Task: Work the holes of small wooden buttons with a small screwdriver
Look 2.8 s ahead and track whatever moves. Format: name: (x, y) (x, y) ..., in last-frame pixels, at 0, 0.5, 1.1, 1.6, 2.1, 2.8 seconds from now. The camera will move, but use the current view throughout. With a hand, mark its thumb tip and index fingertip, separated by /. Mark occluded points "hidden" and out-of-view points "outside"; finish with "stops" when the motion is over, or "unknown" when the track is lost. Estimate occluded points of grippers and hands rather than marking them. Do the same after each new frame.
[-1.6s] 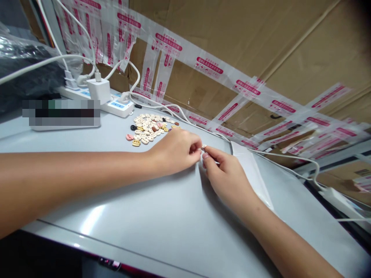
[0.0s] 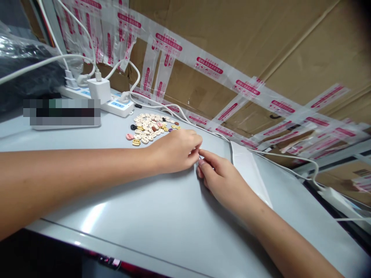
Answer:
thin white ribbon: hidden (181, 164) (180, 164) (179, 164) (179, 162) (188, 146)
left hand: (194, 150)/(193, 155) (196, 151)/(196, 153) (196, 155)/(196, 157) (200, 155)/(197, 157) stops
right hand: (199, 161)/(192, 166) (204, 150)/(202, 155) (198, 151)/(199, 161) (206, 150)/(208, 160) (214, 158)/(212, 140) (202, 153)/(198, 150)

